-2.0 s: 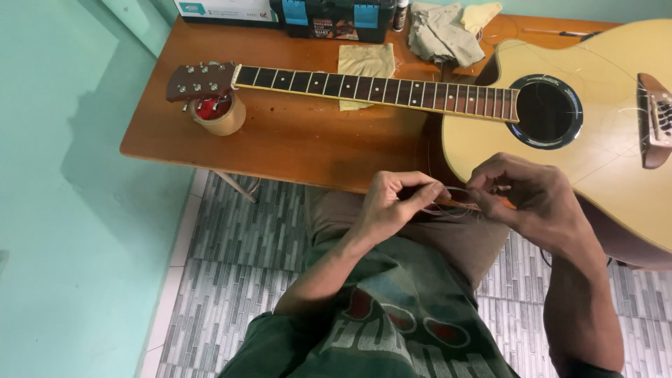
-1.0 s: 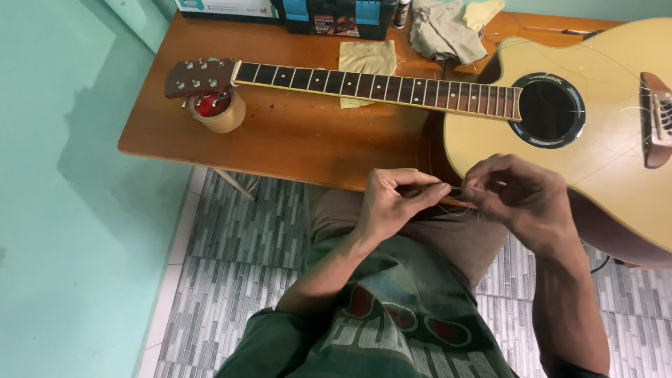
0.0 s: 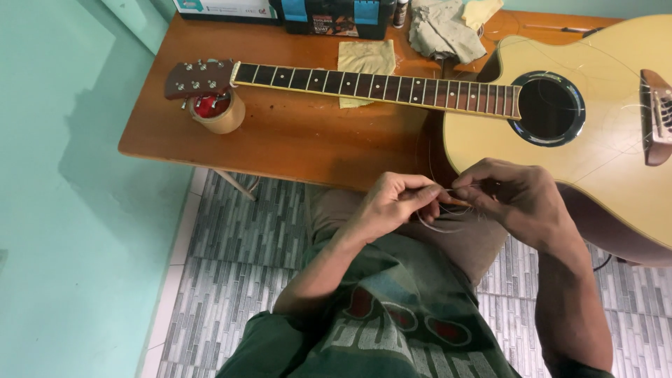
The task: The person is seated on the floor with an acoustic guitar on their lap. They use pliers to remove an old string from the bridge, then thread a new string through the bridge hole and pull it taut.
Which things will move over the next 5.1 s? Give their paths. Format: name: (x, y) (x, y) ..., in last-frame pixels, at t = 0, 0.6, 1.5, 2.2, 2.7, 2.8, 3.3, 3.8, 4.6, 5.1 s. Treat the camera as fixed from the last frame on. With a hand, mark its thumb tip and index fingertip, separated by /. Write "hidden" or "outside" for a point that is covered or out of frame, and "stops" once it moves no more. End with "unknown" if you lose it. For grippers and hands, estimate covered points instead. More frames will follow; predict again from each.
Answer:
coiled guitar string: (445, 210) (450, 214) (446, 217) (441, 203) (452, 209) (452, 210) (447, 210) (446, 204) (445, 200) (442, 195)
left hand: (440, 196)/(449, 201) (440, 188)/(441, 199) (450, 200)/(450, 199) (438, 180)/(442, 184) (443, 197)/(446, 202) (440, 196)/(442, 208) (445, 188)/(452, 199) (448, 188)/(450, 183) (446, 183)/(446, 182) (437, 181)/(442, 174)
right hand: (460, 193)/(454, 192) (456, 194)/(455, 186) (456, 188)/(458, 179) (462, 184)/(457, 183) (466, 185)/(466, 181) (464, 187)/(465, 183) (470, 190)/(471, 179) (474, 176)/(469, 180) (476, 173)/(459, 189) (466, 176)/(456, 185)

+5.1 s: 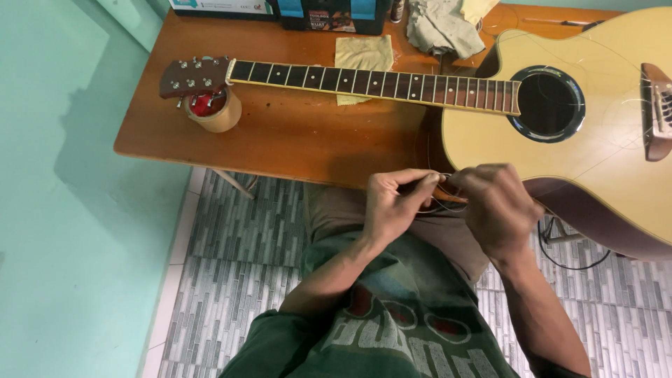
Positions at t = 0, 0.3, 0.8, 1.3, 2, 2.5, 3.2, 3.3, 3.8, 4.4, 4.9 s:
left hand: (437, 180)/(441, 173) (433, 180)/(443, 172) (443, 189)/(458, 198) (432, 180)/(446, 188) (451, 183)/(453, 181) (449, 179)/(455, 179) (446, 184)/(453, 186) (444, 182)/(454, 186) (449, 187)/(451, 194) (448, 188)/(447, 193) (447, 190)/(448, 199)
right hand: (465, 175)/(455, 184) (473, 180)/(480, 159) (458, 188)/(460, 180) (469, 185)/(462, 180) (457, 187)/(457, 189) (473, 182)/(465, 183) (459, 182)/(460, 187) (458, 182)/(457, 185) (456, 185)/(454, 187) (460, 183)/(456, 185) (448, 194)/(451, 194)

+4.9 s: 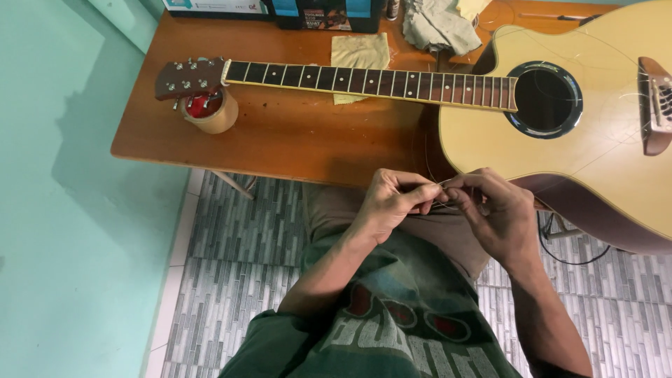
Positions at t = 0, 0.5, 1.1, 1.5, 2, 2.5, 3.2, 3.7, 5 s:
right hand: (445, 191)/(447, 190) (452, 183)/(452, 182) (450, 185)/(447, 184) (456, 187)/(454, 179) (455, 185)/(453, 184) (450, 188)/(453, 186) (453, 187)/(455, 185) (448, 190)/(449, 193) (458, 182)/(457, 191)

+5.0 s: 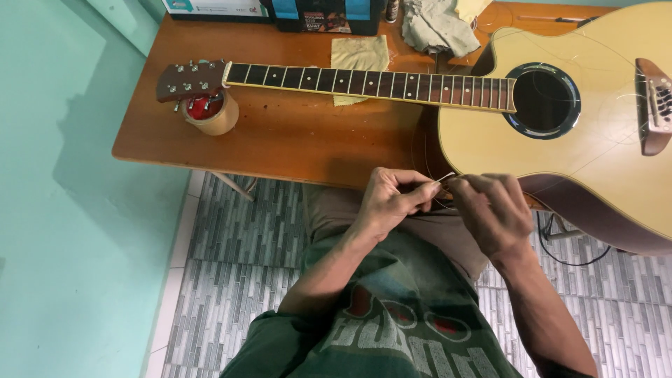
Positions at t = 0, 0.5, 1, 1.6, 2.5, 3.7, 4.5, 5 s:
right hand: (457, 182)/(456, 190) (453, 196)/(453, 195) (450, 176)/(456, 177) (455, 181)/(451, 182) (458, 185)/(454, 183) (443, 180)/(450, 181) (451, 198)/(448, 195) (446, 182)/(455, 185)

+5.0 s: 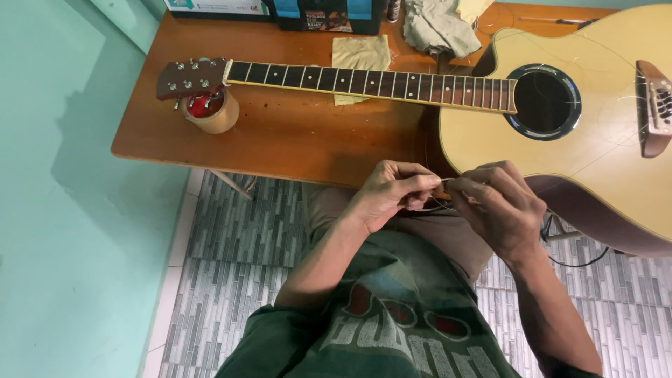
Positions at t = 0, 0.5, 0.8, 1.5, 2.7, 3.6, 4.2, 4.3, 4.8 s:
coiled guitar string: (439, 194) (433, 199) (435, 196) (432, 175) (412, 64) (425, 53) (429, 74) (435, 79) (429, 143)
metal pliers: hidden hidden hidden hidden outside (521, 41) (496, 97) (491, 108) (455, 190)
left hand: (436, 182)/(441, 185) (431, 190)/(432, 191) (433, 180)/(436, 183) (407, 150)/(436, 153) (384, 51)/(389, 78) (399, 39)/(403, 63) (421, 76)/(434, 73) (425, 95)/(436, 88) (423, 166)/(425, 151)
right hand: (447, 181)/(455, 185) (451, 196)/(446, 195) (445, 188)/(445, 185) (450, 178)/(449, 185) (504, 144)/(494, 80) (525, 56)/(533, 46) unknown

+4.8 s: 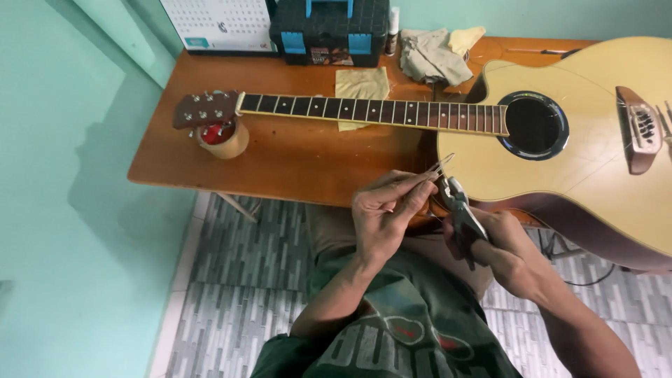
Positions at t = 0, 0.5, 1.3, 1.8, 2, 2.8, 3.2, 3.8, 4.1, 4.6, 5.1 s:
coiled guitar string: (435, 169) (432, 168) (427, 172) (433, 174) (424, 172) (425, 172) (433, 180) (427, 178) (425, 179) (425, 176) (440, 212)
metal pliers: (461, 212) (463, 207) (457, 207) (459, 208) (459, 211) (460, 213) (458, 211) (454, 213) (451, 211) (477, 218) (497, 183)
left hand: (429, 190)/(431, 176) (435, 191)/(434, 174) (433, 193)/(432, 180) (436, 193)/(435, 182) (434, 191)/(434, 181) (434, 191)/(437, 182) (436, 194)/(432, 184) (433, 193)/(430, 191) (433, 193)/(429, 190) (417, 185)/(417, 180) (414, 182)/(442, 178)
right hand: (474, 253)/(453, 250) (477, 242)/(458, 244) (468, 240)/(455, 240) (463, 241)/(453, 247) (462, 246)/(451, 250) (463, 250)/(450, 254) (460, 236)/(447, 246) (457, 227)/(448, 240) (452, 222)/(445, 239) (450, 236)/(452, 238) (465, 178)/(461, 185)

